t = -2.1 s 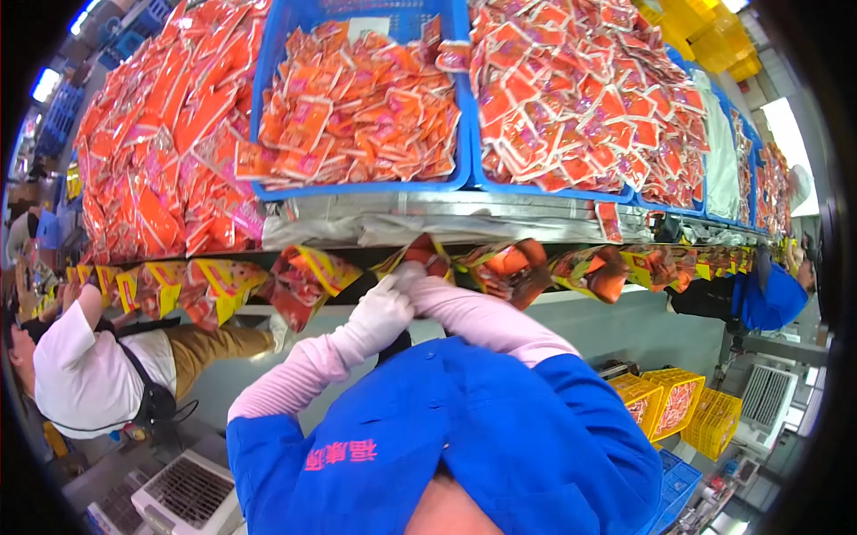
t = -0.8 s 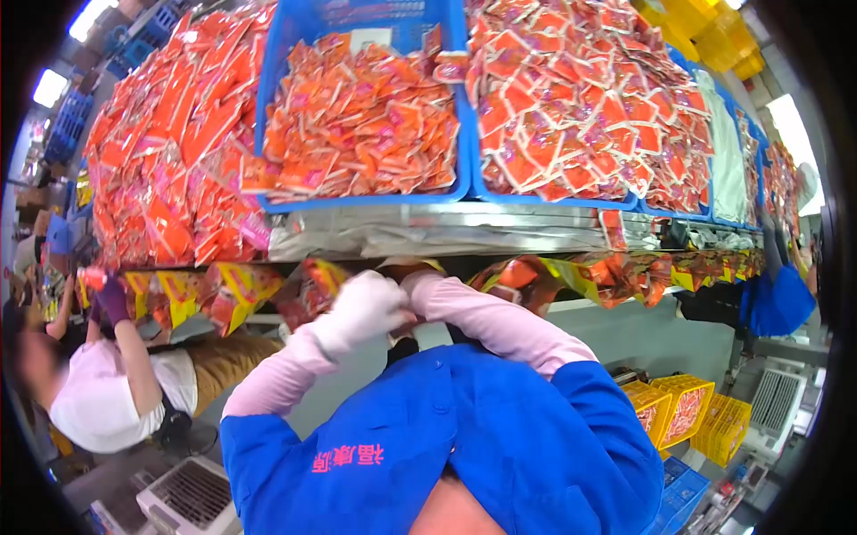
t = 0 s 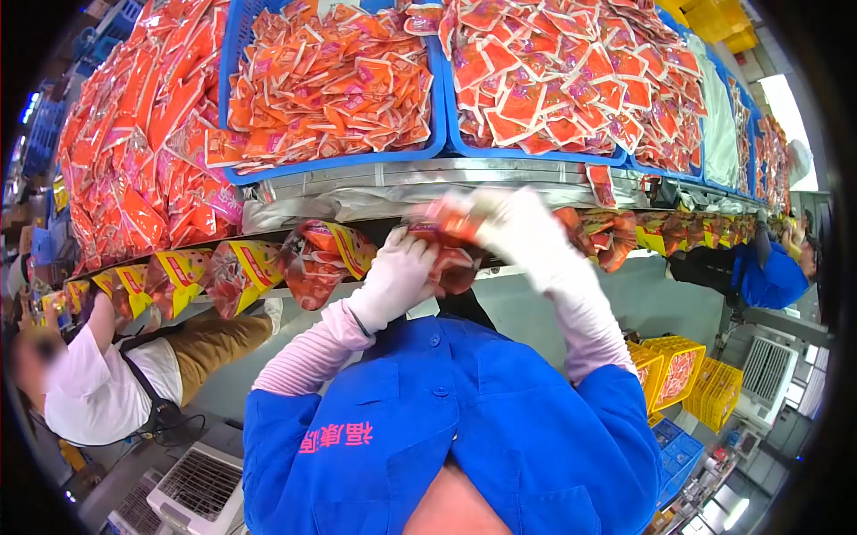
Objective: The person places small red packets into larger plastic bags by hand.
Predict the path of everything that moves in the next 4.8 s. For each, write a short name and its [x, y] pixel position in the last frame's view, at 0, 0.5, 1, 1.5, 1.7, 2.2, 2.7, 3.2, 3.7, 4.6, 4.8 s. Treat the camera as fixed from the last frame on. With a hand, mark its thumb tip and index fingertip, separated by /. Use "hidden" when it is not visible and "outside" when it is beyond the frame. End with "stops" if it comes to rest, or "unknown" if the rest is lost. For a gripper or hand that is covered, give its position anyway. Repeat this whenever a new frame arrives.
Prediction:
small orange-red packet: hidden hidden hidden hidden hidden [352, 92] [428, 285] hidden hidden hidden hidden
white-edged red packet: hidden hidden hidden hidden hidden [507, 86] [458, 168] hidden hidden hidden hidden
yellow and red plastic bag: [449, 261] [391, 271] [309, 264] [309, 264] [309, 264] [309, 264] [309, 264] [309, 264] hidden hidden hidden
yellow and red plastic bag: hidden [544, 211] [544, 211] [424, 248] [420, 229] [376, 256] [376, 256] [376, 256] hidden hidden hidden
yellow and red plastic bag: hidden hidden hidden [507, 239] [507, 239] [507, 239] [507, 239] [383, 243] [263, 276] stops
yellow and red plastic bag: hidden hidden hidden hidden hidden hidden hidden [491, 228] [491, 228] [371, 274] [369, 232]
left hand: [435, 283]/[436, 260] [383, 234]/[378, 230] [310, 113]/[314, 106] [408, 284]/[407, 278] [405, 284]/[401, 285] [345, 102]/[338, 93] [395, 283]/[409, 273] [365, 289]/[364, 288] [352, 187]/[341, 185] [375, 287]/[374, 275] [352, 296]/[349, 294]
right hand: [474, 213]/[476, 213] [399, 260]/[395, 251] [511, 112]/[513, 109] [427, 264]/[431, 261] [393, 265]/[399, 264] [515, 107]/[522, 80] [478, 185]/[472, 167] [376, 264]/[376, 258] [429, 137]/[428, 133] [402, 270]/[402, 259] [373, 280]/[369, 274]

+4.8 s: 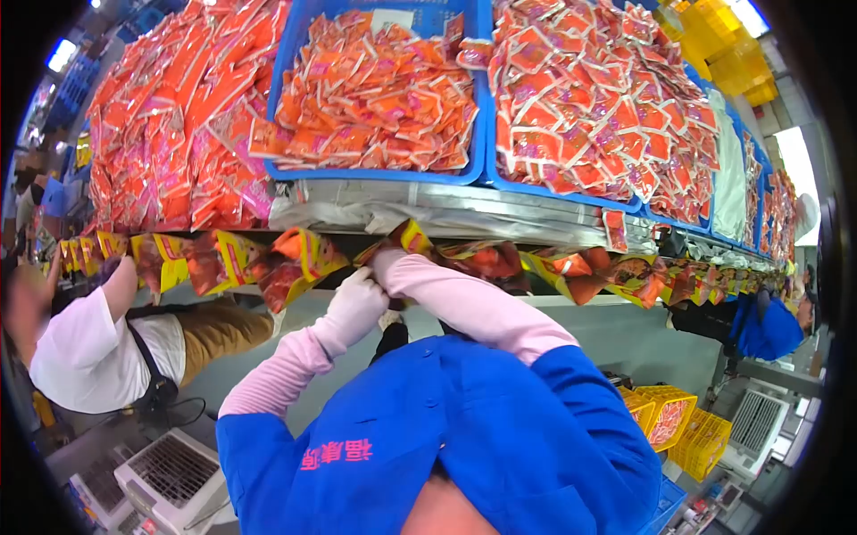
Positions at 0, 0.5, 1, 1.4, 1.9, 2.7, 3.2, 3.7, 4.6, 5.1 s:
small orange-red packet: hidden [403, 103] [385, 244] hidden hidden hidden hidden hidden hidden hidden
white-edged red packet: hidden [536, 120] [459, 205] hidden hidden hidden hidden hidden hidden hidden
white-edged red packet: hidden hidden hidden hidden [506, 135] [350, 259] hidden hidden hidden hidden
yellow and red plastic bag: [399, 246] [271, 253] [271, 253] [271, 253] [271, 253] hidden hidden hidden hidden hidden
yellow and red plastic bag: [485, 261] [485, 261] [485, 261] [364, 258] [354, 254] [276, 264] hidden hidden hidden hidden
yellow and red plastic bag: hidden hidden hidden [461, 260] [461, 260] [362, 251] [361, 264] hidden hidden hidden
yellow and red plastic bag: hidden hidden hidden hidden hidden [448, 254] [448, 254] [448, 254] [340, 266] hidden
left hand: [373, 305]/[370, 302] [424, 140]/[412, 130] [357, 239]/[374, 230] [356, 304]/[352, 303] [356, 290]/[341, 274] [362, 296]/[358, 283] [356, 235]/[348, 231] [433, 137]/[424, 121] [334, 282]/[329, 278] [391, 143]/[389, 137]
right hand: [390, 295]/[386, 288] [526, 149]/[532, 131] [477, 207]/[458, 183] [367, 281]/[370, 277] [499, 166]/[508, 151] [379, 284]/[377, 272] [431, 202]/[425, 199] [520, 147]/[522, 147] [367, 263]/[367, 258] [524, 148]/[523, 140]

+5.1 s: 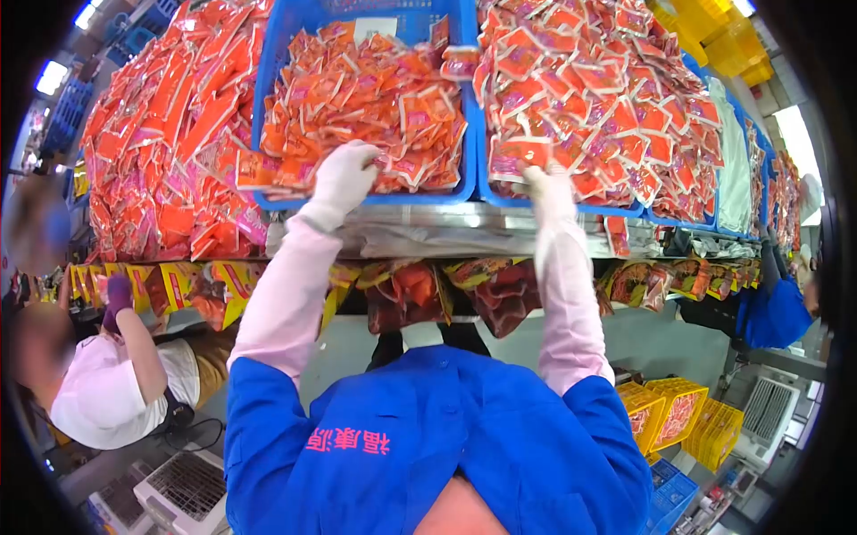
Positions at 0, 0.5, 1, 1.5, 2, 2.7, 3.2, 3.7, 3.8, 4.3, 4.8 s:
white-edged red packet: [518, 159] [353, 300] hidden hidden hidden hidden hidden hidden hidden hidden hidden
small orange-red packets: [375, 158] [322, 288] [272, 303] [283, 310] [295, 316] hidden hidden hidden hidden hidden hidden
white-edged red packet: hidden hidden hidden hidden hidden [524, 133] [258, 308] hidden hidden hidden hidden
yellow and red plastic bag: [495, 292] [364, 285] [328, 288] [287, 283] [216, 295] [216, 295] [216, 295] [216, 295] [216, 295] [216, 295] hidden
yellow and red plastic bag: hidden hidden hidden hidden [320, 304] [301, 287] [266, 310] [261, 300] [253, 301] [207, 301] hidden
left hand: [377, 169]/[375, 162] [330, 304]/[318, 295] [262, 313]/[250, 305] [282, 294]/[280, 296] [277, 331]/[279, 317] [302, 337]/[296, 332] [281, 343]/[276, 339] [267, 343]/[262, 341] [260, 345]/[255, 342] [260, 315]/[251, 309] [243, 308]/[237, 305]
right hand: [517, 164]/[515, 154] [367, 306]/[366, 299] [329, 281]/[337, 286] [297, 302]/[300, 298] [399, 164]/[394, 155] [524, 154]/[532, 145] [252, 295]/[253, 289] [276, 289]/[273, 281] [256, 285]/[259, 278] [246, 302]/[240, 292] [274, 280]/[273, 270]

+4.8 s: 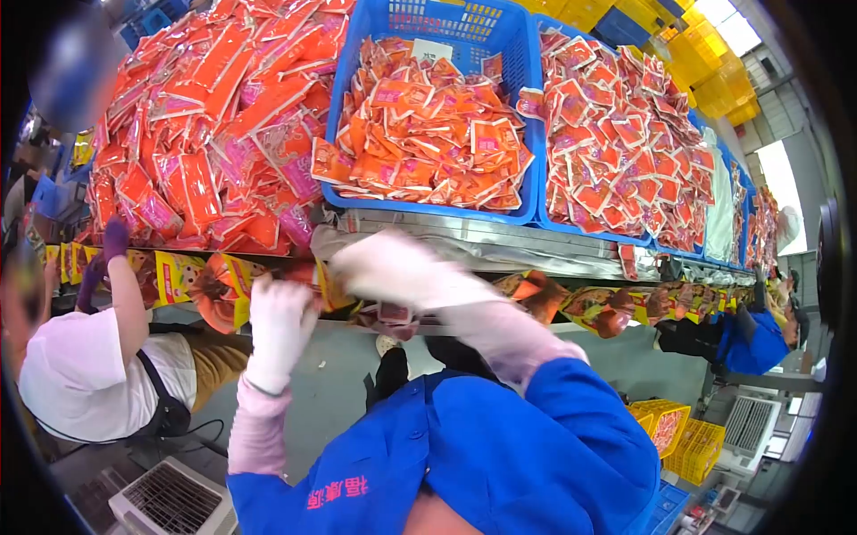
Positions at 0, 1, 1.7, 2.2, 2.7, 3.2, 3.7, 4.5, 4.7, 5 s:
white-edged red packet: hidden hidden [558, 142] [548, 186] hidden hidden hidden hidden hidden hidden
white-edged red packet: hidden hidden hidden hidden hidden [567, 176] [364, 293] hidden hidden hidden
small orange-red packet: hidden hidden hidden hidden hidden hidden hidden hidden [452, 182] [371, 301]
white-edged red packet: hidden hidden hidden hidden hidden hidden hidden [562, 180] [561, 181] [516, 197]
yellow and red plastic bag: [388, 317] [315, 293] [267, 283] hidden hidden hidden hidden hidden hidden hidden
yellow and red plastic bag: hidden [371, 298] [371, 298] [371, 298] [319, 295] [292, 281] hidden hidden hidden hidden
yellow and red plastic bag: hidden hidden hidden hidden hidden [506, 305] [374, 325] [435, 300] stops
left hand: [317, 304]/[311, 301] [316, 335]/[306, 318] [352, 218]/[348, 207] [323, 284]/[331, 274] [327, 330]/[324, 323] [444, 195]/[434, 184] [358, 338]/[349, 321] [467, 203]/[447, 195] [450, 193]/[444, 189] [355, 320]/[351, 308]
right hand: [365, 275]/[360, 265] [530, 179]/[517, 161] [525, 176]/[527, 156] [537, 196]/[534, 173] [321, 312]/[323, 303] [566, 190]/[572, 181] [387, 299]/[380, 287] [558, 195]/[563, 188] [556, 198]/[561, 198] [531, 214]/[526, 208]

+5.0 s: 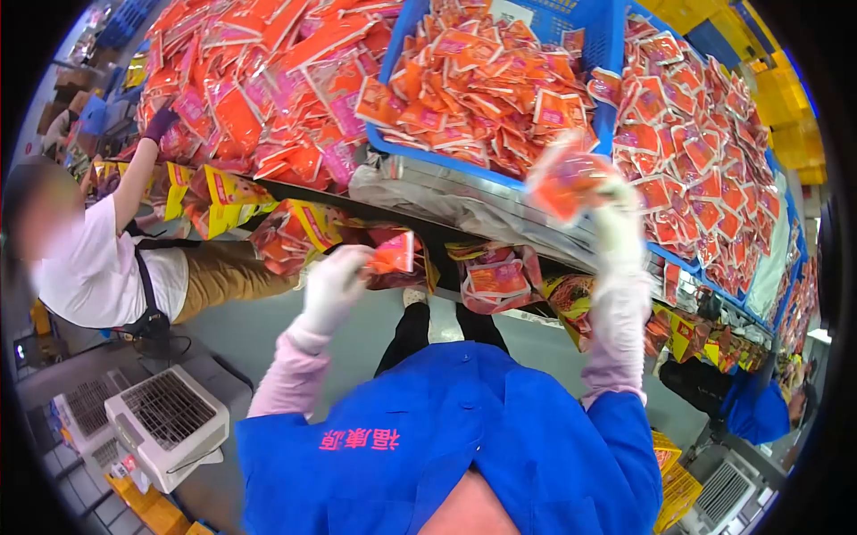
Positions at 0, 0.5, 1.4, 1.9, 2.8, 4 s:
yellow and red plastic bag: [399, 267] [333, 236] [286, 227] hidden hidden hidden
yellow and red plastic bag: [495, 278] [495, 278] [385, 252] [360, 231] [286, 219] hidden
yellow and red plastic bag: hidden hidden hidden [455, 292] [392, 264] [310, 226]
left hand: [370, 270]/[369, 257] [358, 282]/[349, 274] [362, 259]/[365, 252] [358, 265]/[346, 262] [377, 285]/[373, 264] [367, 267]/[367, 262]
right hand: [580, 203]/[576, 194] [371, 256]/[370, 248] [398, 229]/[386, 219] [410, 229]/[406, 216] [419, 240]/[410, 234] [438, 243]/[434, 221]

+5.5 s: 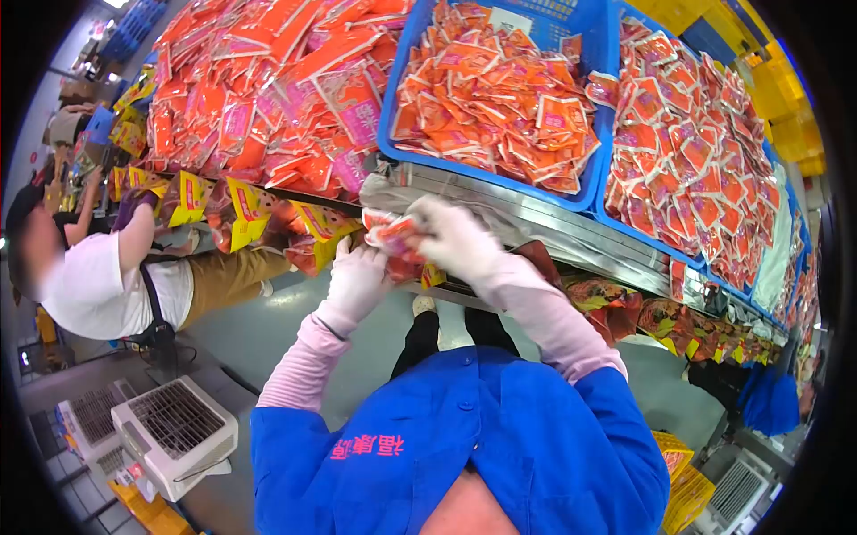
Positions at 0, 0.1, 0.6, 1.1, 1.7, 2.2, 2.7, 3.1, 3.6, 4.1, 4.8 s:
white-edged red packet: [394, 233] [383, 250] hidden hidden hidden hidden hidden hidden hidden hidden hidden
white-edged red packet: hidden hidden [462, 238] [441, 245] hidden hidden hidden hidden hidden hidden hidden
small orange-red packet: hidden hidden [443, 141] [444, 281] hidden hidden hidden hidden hidden hidden hidden
white-edged red packet: hidden hidden hidden hidden hidden [643, 202] [397, 257] hidden hidden hidden hidden
small orange-red packet: hidden hidden hidden hidden hidden hidden hidden hidden [413, 155] [442, 299] hidden
yellow and red plastic bag: [406, 263] [367, 257] [340, 220] [340, 220] [340, 220] hidden hidden hidden hidden hidden hidden
yellow and red plastic bag: hidden hidden [468, 278] [437, 234] [453, 242] [453, 242] [453, 242] [453, 242] hidden hidden hidden
yellow and red plastic bag: hidden hidden hidden hidden [508, 281] [508, 281] [408, 267] [404, 239] [388, 245] stops
yellow and red plastic bag: hidden hidden hidden hidden hidden [552, 286] [552, 286] [552, 286] [552, 286] [442, 251] [393, 243]
left hand: [392, 278]/[382, 259] [380, 290]/[372, 274] [426, 154]/[420, 148] [434, 277]/[444, 265] [450, 183]/[441, 178] [426, 138]/[430, 135] [402, 308]/[397, 290] [394, 287]/[395, 284] [417, 163]/[409, 155] [417, 273]/[431, 268] [395, 299]/[394, 295]
right hand: [417, 240]/[418, 220] [387, 258]/[386, 244] [453, 239]/[462, 227] [461, 259]/[461, 248] [590, 204]/[590, 193] [647, 196]/[644, 191] [401, 269]/[395, 257] [380, 257]/[384, 250] [459, 210]/[458, 195] [451, 260]/[453, 258] [387, 263]/[390, 263]

